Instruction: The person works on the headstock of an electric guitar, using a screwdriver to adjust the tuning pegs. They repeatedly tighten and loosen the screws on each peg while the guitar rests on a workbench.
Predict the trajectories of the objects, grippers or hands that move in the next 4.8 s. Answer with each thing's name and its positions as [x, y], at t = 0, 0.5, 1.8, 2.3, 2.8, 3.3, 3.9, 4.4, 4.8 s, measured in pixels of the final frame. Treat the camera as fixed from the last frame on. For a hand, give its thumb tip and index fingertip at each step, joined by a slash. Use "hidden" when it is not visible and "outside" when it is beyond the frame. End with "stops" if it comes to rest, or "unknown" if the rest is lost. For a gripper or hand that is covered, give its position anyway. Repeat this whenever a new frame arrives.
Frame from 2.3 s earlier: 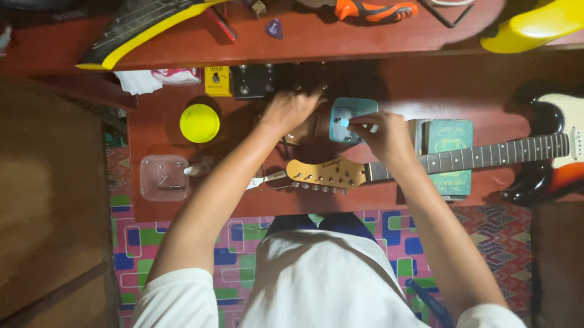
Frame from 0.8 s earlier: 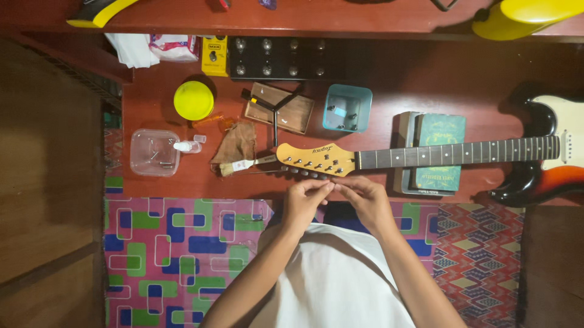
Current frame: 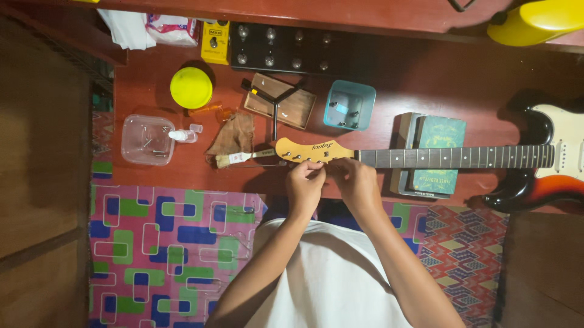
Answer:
black Y-shaped socket wrench: [276, 102] [276, 102] [267, 104] [265, 108] [258, 124] [271, 190] [267, 192] [234, 194] [222, 193]
left hand: [325, 169]/[325, 164] [325, 178]/[325, 164] [282, 114]/[279, 101] [269, 109]/[271, 101] [256, 124]/[256, 111] [260, 176]/[267, 156] [263, 177]/[274, 159] [246, 175]/[258, 159] [243, 174]/[255, 158]

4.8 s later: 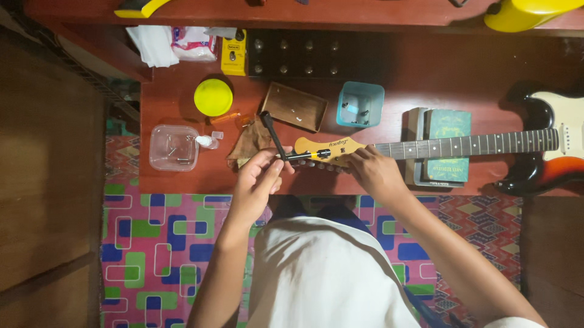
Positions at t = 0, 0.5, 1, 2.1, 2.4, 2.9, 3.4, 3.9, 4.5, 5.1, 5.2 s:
black Y-shaped socket wrench: [284, 158] [293, 157] [297, 154] [329, 161] [352, 159] [368, 151] [359, 155] [360, 158] [363, 156] [385, 166] [382, 164]
left hand: [279, 162]/[288, 148] [288, 160]/[298, 147] [293, 157]/[302, 146] [334, 161]/[334, 158] [359, 157]/[354, 154] [365, 128]/[361, 144] [360, 132]/[355, 148] [360, 170]/[347, 169] [359, 164]/[354, 167] [393, 122]/[374, 131] [393, 120]/[378, 126]
right hand: [348, 167]/[351, 164] [348, 165]/[350, 165] [348, 166]/[348, 154] [346, 191]/[348, 155] [361, 181]/[359, 159] [357, 161]/[366, 161] [355, 168]/[355, 160] [351, 169]/[352, 159] [356, 127]/[370, 135] [395, 159]/[388, 151] [376, 155]/[371, 133]

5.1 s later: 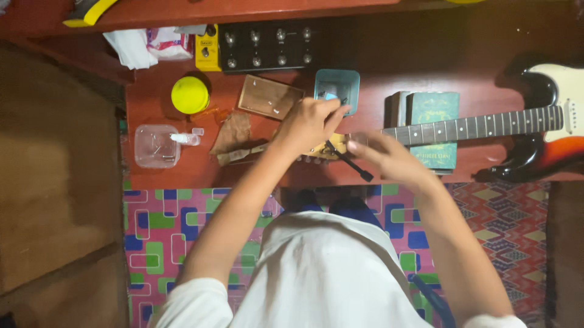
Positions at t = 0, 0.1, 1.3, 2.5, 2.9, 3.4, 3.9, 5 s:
black Y-shaped socket wrench: [341, 156] [339, 154] [337, 161] [334, 149] [298, 169] [231, 158] [234, 164] [240, 171]
left hand: [346, 109]/[329, 120] [347, 107]/[333, 114] [356, 105]/[350, 111] [313, 114]/[315, 108] [324, 95]/[328, 116] [213, 97]/[240, 110] [218, 112]/[239, 124] [208, 121]/[233, 136]
right hand: [342, 149]/[348, 140] [329, 145]/[333, 121] [339, 190]/[344, 168] [357, 148]/[362, 164] [320, 194]/[321, 204] [337, 98]/[340, 105] [342, 97]/[349, 105] [347, 99]/[345, 104]

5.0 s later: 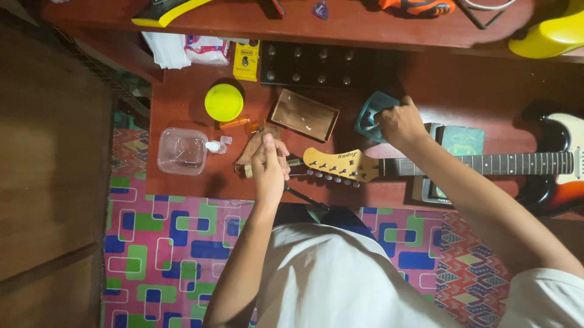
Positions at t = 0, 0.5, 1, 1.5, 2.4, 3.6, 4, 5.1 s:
black Y-shaped socket wrench: [292, 190] [311, 216] [324, 227] [335, 222] hidden hidden hidden [285, 218]
left hand: [266, 138]/[287, 154] [300, 153]/[310, 177] [345, 176]/[344, 169] [343, 175]/[345, 169] [343, 178]/[343, 176] [331, 185]/[333, 171] [324, 185]/[327, 177] [316, 190]/[325, 186]
right hand: [386, 126]/[383, 130] [367, 174]/[361, 167] [348, 175]/[350, 172] [348, 173]/[347, 169] [348, 181]/[349, 173] [351, 182]/[351, 169] [345, 177]/[346, 173] [344, 182]/[346, 169]

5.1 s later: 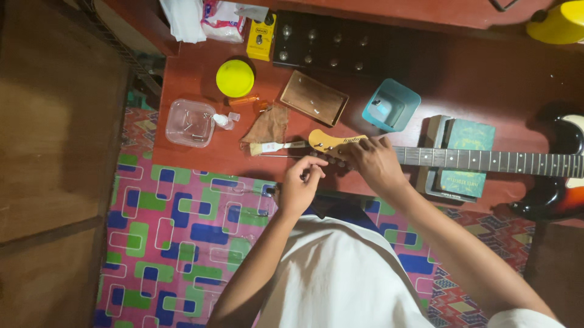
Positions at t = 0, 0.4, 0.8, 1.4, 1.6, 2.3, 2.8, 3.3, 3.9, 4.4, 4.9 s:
black Y-shaped socket wrench: [283, 193] [294, 189] [301, 195] [330, 222] [332, 223] [325, 158] [326, 147] [338, 146] [353, 152] [358, 150] [352, 152]
left hand: [316, 168]/[326, 165] [288, 146]/[298, 142] [278, 154]/[284, 148] [288, 190]/[290, 183] [289, 186]/[288, 177] [293, 110]/[288, 107] [308, 99]/[305, 94] [320, 107]/[320, 101] [330, 123]/[333, 117] [341, 121]/[348, 115] [372, 127]/[335, 112]
right hand: [345, 166]/[348, 152] [349, 161]/[350, 160] [350, 160]/[352, 153] [350, 160]/[352, 155] [347, 158]/[348, 151] [365, 163]/[355, 150] [357, 163]/[356, 151] [345, 164]/[354, 158] [362, 170]/[361, 146] [351, 157]/[354, 154] [355, 163]/[356, 158]

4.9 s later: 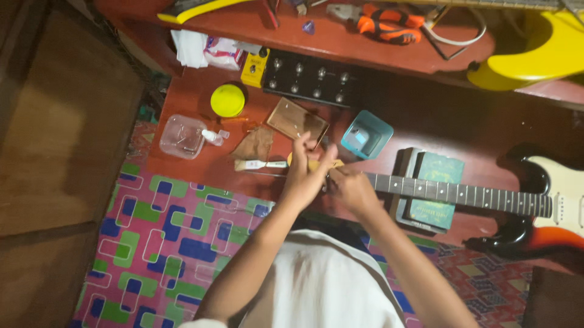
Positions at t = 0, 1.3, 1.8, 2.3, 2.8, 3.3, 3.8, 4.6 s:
black Y-shaped socket wrench: [324, 173] [345, 182] [352, 165] [325, 171] [329, 183] [340, 161] [319, 167] [322, 174]
left hand: [335, 150]/[309, 135] [368, 132]/[378, 133] [354, 167]/[347, 145] [306, 160]/[317, 161] [362, 126]/[369, 130] [332, 180]/[325, 170] [304, 143]/[314, 155] [305, 163]/[289, 164]
right hand: [330, 185]/[332, 180] [334, 203]/[340, 182] [342, 160]/[356, 158] [340, 146]/[339, 147] [335, 198]/[333, 192] [331, 159]/[337, 151] [345, 157]/[344, 157] [307, 176]/[313, 180]

